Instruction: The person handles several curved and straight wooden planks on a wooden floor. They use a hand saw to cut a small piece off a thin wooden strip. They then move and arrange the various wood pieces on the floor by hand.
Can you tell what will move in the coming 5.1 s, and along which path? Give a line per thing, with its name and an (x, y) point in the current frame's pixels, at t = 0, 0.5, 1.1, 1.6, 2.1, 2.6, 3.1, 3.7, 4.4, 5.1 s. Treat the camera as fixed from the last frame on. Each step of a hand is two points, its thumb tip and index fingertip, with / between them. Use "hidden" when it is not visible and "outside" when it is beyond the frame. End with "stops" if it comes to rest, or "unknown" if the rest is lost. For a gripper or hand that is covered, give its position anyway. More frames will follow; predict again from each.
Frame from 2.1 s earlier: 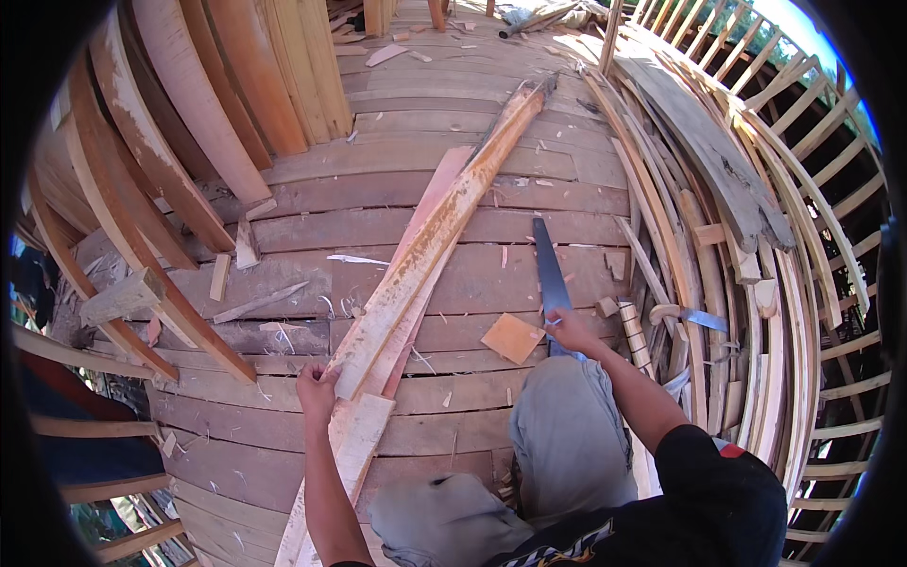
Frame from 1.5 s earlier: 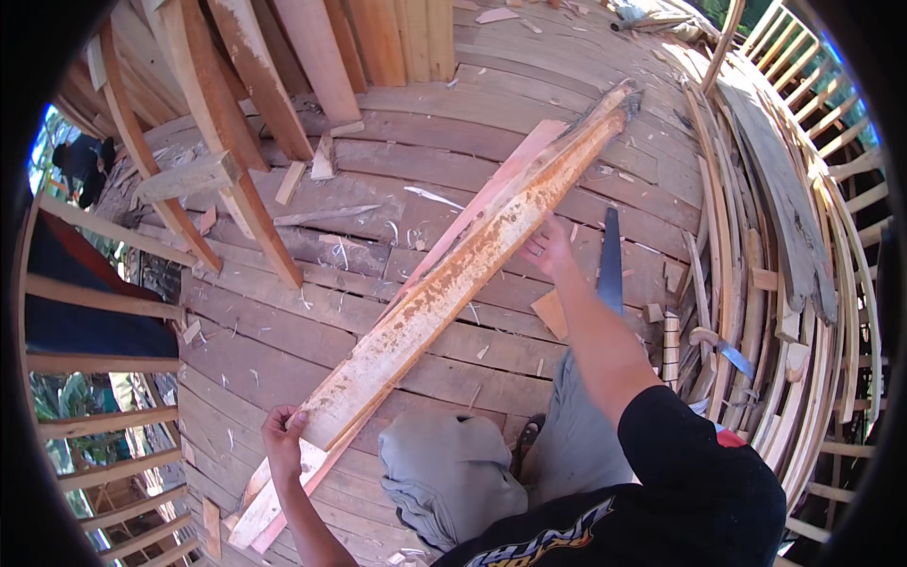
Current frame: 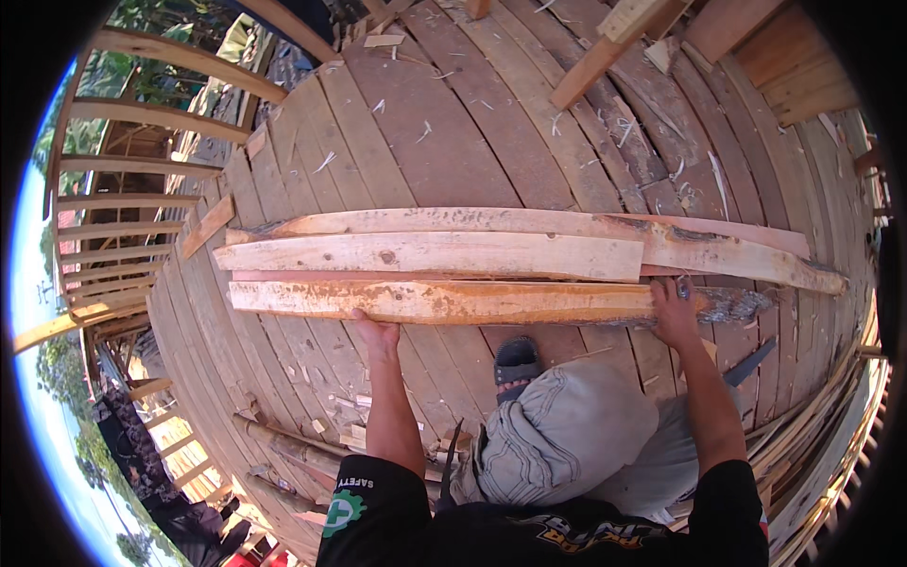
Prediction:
orange bark-edged plank: (482, 302) (425, 268) (421, 257) (504, 260) (444, 254) (402, 257) (320, 262) (303, 264) stops
pale square-ended plank with knots: (432, 252) (432, 252) (432, 252) (432, 252) (432, 252) (432, 252) (432, 252) (317, 255) (308, 253) (302, 252)
left hand: (351, 310)/(365, 292) (312, 265)/(324, 270) (337, 251)/(316, 262) (402, 266)/(357, 247) (396, 368)/(368, 342) (348, 347)/(335, 346) (240, 276)/(233, 281) (221, 265)/(226, 263) stops
right hand: (655, 326)/(655, 282) (604, 308)/(597, 255) (567, 293)/(560, 240) (575, 316)/(601, 287) (547, 258)/(550, 219) (545, 264)/(542, 222) (539, 269)/(526, 231) (538, 291)/(520, 238) (525, 288)/(511, 234) (523, 291)/(512, 236)

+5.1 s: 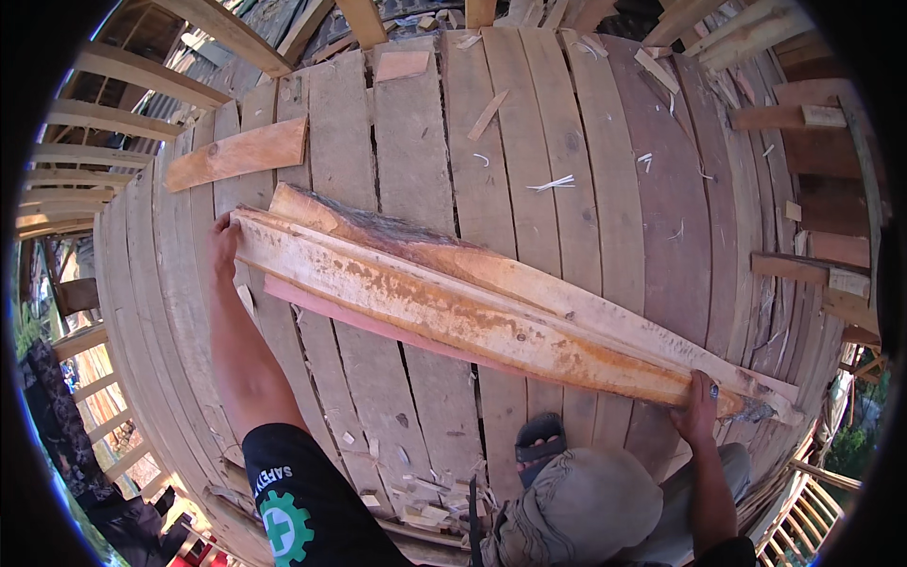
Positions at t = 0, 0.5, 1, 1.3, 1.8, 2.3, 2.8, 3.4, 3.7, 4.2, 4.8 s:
orange bark-edged plank: (453, 318) (509, 339) (550, 351) (613, 368) (623, 365) (637, 364) (637, 368) (757, 385) (750, 388) (738, 379) (731, 373)
pale square-ended plank with knots: (411, 271) (488, 302) (488, 302) hidden hidden hidden (582, 334) (613, 312) (618, 322) (642, 323) (654, 326)
left hand: (234, 220)/(236, 211) (380, 334)/(393, 273) (395, 321)/(423, 267) (384, 320)/(410, 266) (382, 306)/(408, 254) (438, 326)/(449, 262) (489, 344)/(503, 310) (469, 295)/(482, 285) (513, 343)/(540, 291) (703, 399)/(728, 350) (695, 380)/(720, 350)
right hand: (675, 413)/(695, 371) (671, 414)/(694, 371) (667, 412)/(687, 372) (665, 404)/(682, 370) (656, 391)/(673, 366) (658, 397)/(675, 362) (674, 394)/(676, 372) (691, 371)/(697, 365) (678, 369)/(682, 362) (662, 362)/(665, 352) (663, 383)/(663, 370)

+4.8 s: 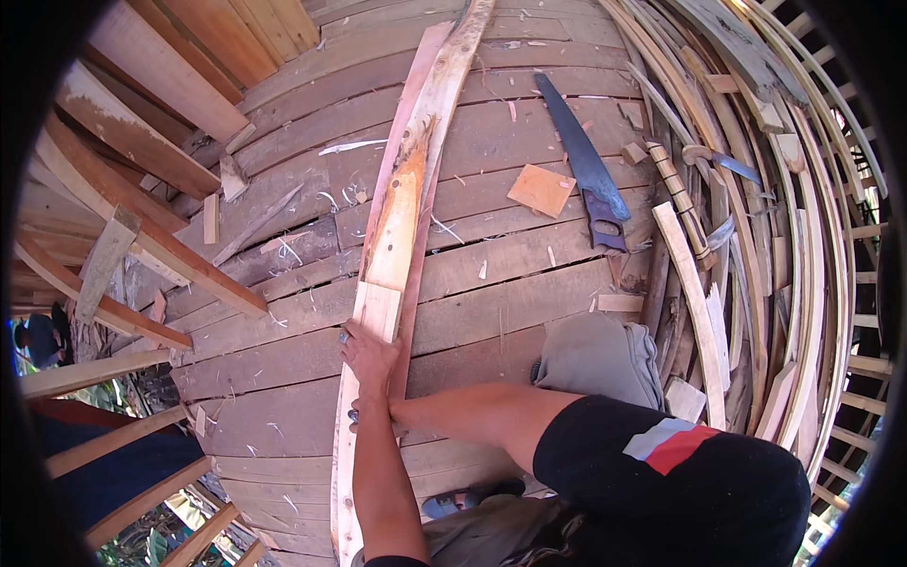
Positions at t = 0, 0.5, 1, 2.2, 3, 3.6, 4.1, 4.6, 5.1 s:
hand saw: (585, 163) (579, 158) (585, 166) (411, 369) (419, 393) (452, 385) (430, 382) (416, 374) (430, 369)
orange bark-edged plank: (391, 248) (392, 249) (332, 255) (287, 240) (279, 253) stops
pale square-ended plank with knots: (349, 418) (350, 428) (312, 451) (298, 501) (298, 489) (300, 485) stops
left hand: (394, 341)/(351, 323) (395, 344)/(348, 327) (349, 359)/(292, 337) (323, 369)/(251, 346) (315, 344)/(252, 334) (316, 343)/(256, 333) (310, 344)/(253, 338) (309, 345)/(246, 335) (313, 339)/(256, 332)
right hand: (391, 408)/(383, 400) (581, 233)/(573, 213) (595, 247)/(592, 222) (556, 421)/(575, 384) (581, 454)/(596, 407) (626, 451)/(643, 400) (599, 440)/(614, 401) (584, 438)/(604, 402) (595, 436)/(609, 397)

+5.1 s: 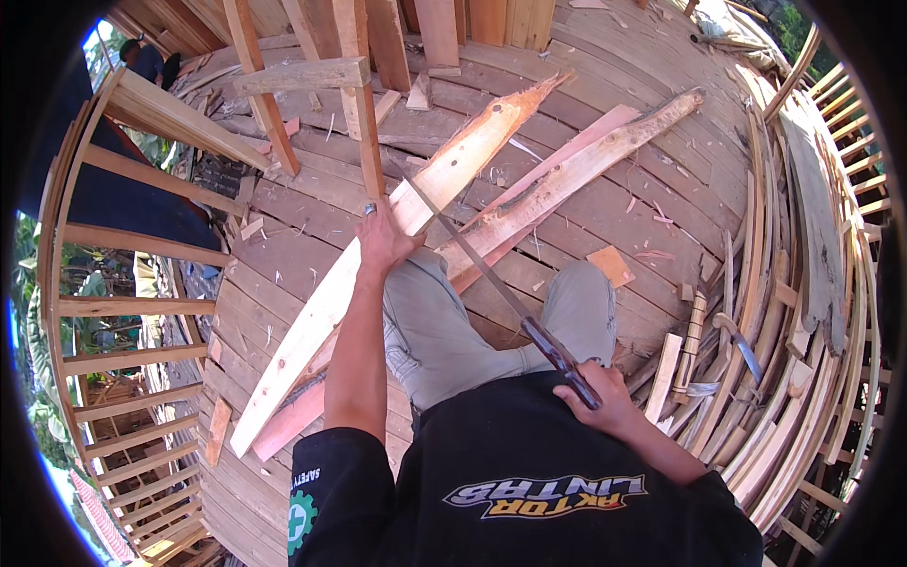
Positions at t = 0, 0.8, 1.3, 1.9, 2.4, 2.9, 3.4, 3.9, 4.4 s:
hand saw: (505, 293) (528, 313) (512, 279) (488, 249) (507, 298) (545, 323) (544, 293) (557, 253) (560, 251)
pale square-ended plank with knots: (319, 315) (320, 314) (318, 316) (311, 321) (309, 319) (318, 318) (323, 313) (319, 318) (392, 230)
right hand: (549, 394)/(569, 380) (556, 414)/(573, 393) (520, 370)/(539, 358) (484, 327)/(504, 313) (529, 395)/(546, 377) (548, 411)/(567, 394) (519, 403)/(543, 392) (485, 336)/(510, 330) (480, 337)/(505, 332)

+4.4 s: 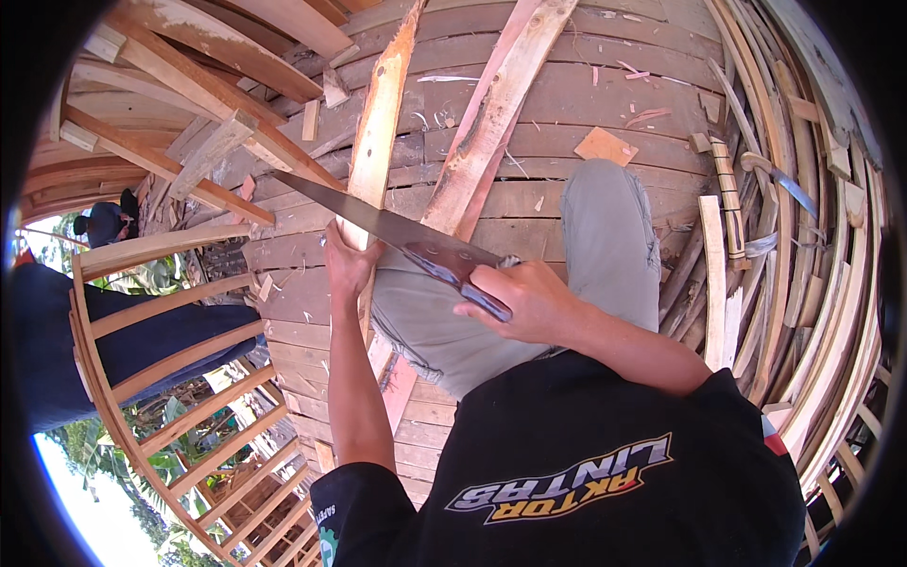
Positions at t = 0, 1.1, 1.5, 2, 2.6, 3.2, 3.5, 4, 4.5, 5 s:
hand saw: (404, 235) (365, 268) (440, 286) (539, 142) (645, 138) (628, 114) (581, 130) stops
orange bark-edged plank: (370, 167) (366, 173) (360, 179) (356, 213) hidden hidden hidden hidden hidden (447, 353)
pale square-ended plank with knots: (354, 238) (340, 361) (334, 357) (331, 341) (400, 336) (418, 365) (414, 370) (422, 365) (437, 367) (443, 379)
long pale bark-edged plank: (451, 206) (451, 206) (451, 206) (451, 206) (451, 206) (451, 206) (451, 206) (451, 206) (394, 293) (401, 306)
left hand: (383, 242)/(343, 222) (383, 245)/(330, 235) (379, 244)/(326, 235) (369, 247)/(314, 234) (455, 249)/(420, 230) (502, 271)/(460, 247) (459, 349)/(410, 333) (442, 366)/(414, 344) (467, 344)/(436, 323) (479, 348)/(452, 327)
right hand: (463, 313)/(489, 294) (488, 337)/(509, 315) (528, 349)/(546, 327) (615, 236)/(631, 232) (660, 186)/(671, 183) (638, 171)/(636, 160) (491, 236)/(458, 218) (495, 284)/(451, 280) (459, 240)/(421, 223) (456, 243)/(414, 236)

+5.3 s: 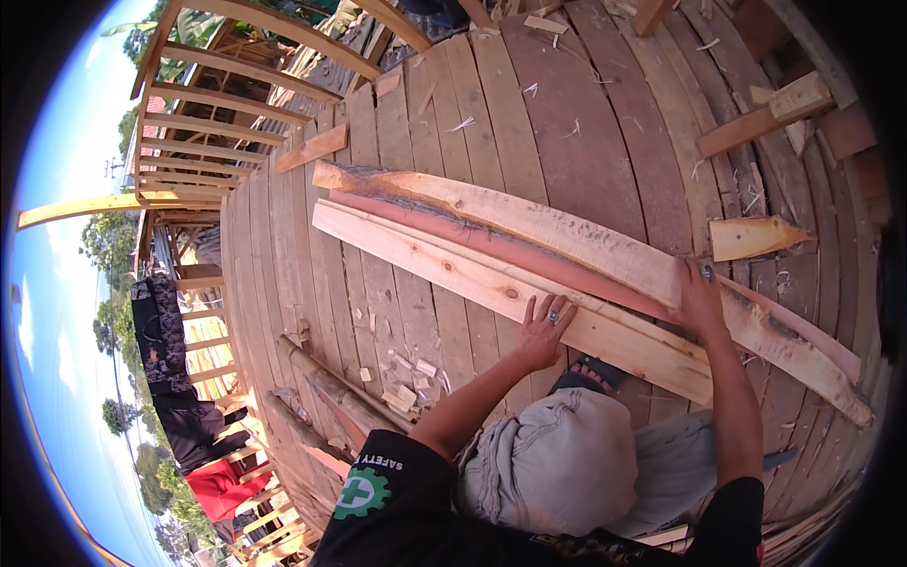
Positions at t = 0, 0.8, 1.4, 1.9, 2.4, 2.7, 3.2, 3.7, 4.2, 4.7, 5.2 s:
pale square-ended plank with knots: (503, 295) (518, 298) (544, 233) (596, 264) (574, 246) (552, 227) (517, 212) (491, 206) (439, 198) (433, 197) (488, 205)
long pale bark-edged plank: (595, 245) (801, 366) stops
left hand: (558, 338)/(566, 298) (463, 286)/(465, 282) (496, 233)/(496, 235) (505, 250)/(496, 248) (588, 315)/(588, 287) (546, 396)/(555, 412) (469, 288)/(478, 282) (335, 197)/(327, 188) (340, 190)/(339, 183) (328, 188)/(335, 181) (312, 220)/(315, 218)
right hand: (673, 311)/(682, 258) (619, 375)/(626, 323) (655, 308)/(665, 258) (650, 301)/(655, 259) (650, 288)/(659, 250) (651, 296)/(672, 251) (649, 302)/(662, 243) (600, 280)/(610, 227) (609, 285)/(615, 232) (605, 278)/(610, 228) (599, 273)/(604, 227)

